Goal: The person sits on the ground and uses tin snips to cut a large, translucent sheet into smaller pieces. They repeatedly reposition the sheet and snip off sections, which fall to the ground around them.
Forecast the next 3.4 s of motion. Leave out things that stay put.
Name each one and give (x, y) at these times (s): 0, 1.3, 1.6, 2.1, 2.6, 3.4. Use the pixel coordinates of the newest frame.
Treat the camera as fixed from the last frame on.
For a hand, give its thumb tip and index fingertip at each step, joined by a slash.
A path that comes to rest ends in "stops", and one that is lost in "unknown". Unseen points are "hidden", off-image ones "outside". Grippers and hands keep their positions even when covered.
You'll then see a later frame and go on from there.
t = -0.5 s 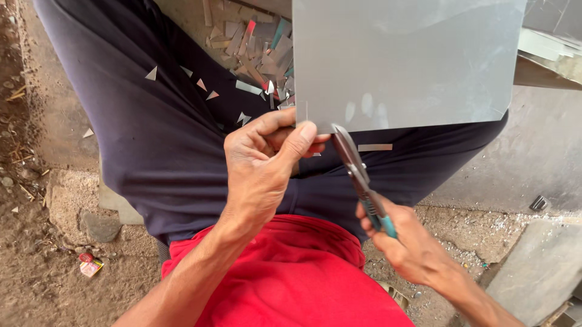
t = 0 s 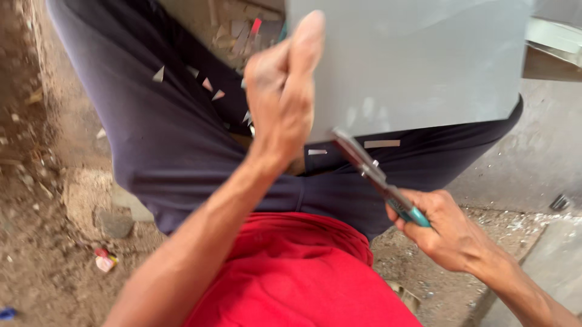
large gray metal sheet: (414, 64) (343, 50) (339, 45) (326, 46) (334, 36) (385, 35)
tin snips with teal handles: (380, 180) (390, 227) (353, 189) (344, 176) (375, 184) (407, 183)
left hand: (313, 37)/(293, 88) (331, 92)/(325, 96) (301, 140)/(285, 87) (295, 140)/(284, 89) (302, 129)/(286, 128) (470, 127)/(459, 121)
right hand: (405, 226)/(402, 224) (386, 262)/(367, 240) (377, 254)/(346, 203) (366, 231)/(354, 216) (373, 233)/(367, 232) (377, 225)/(370, 209)

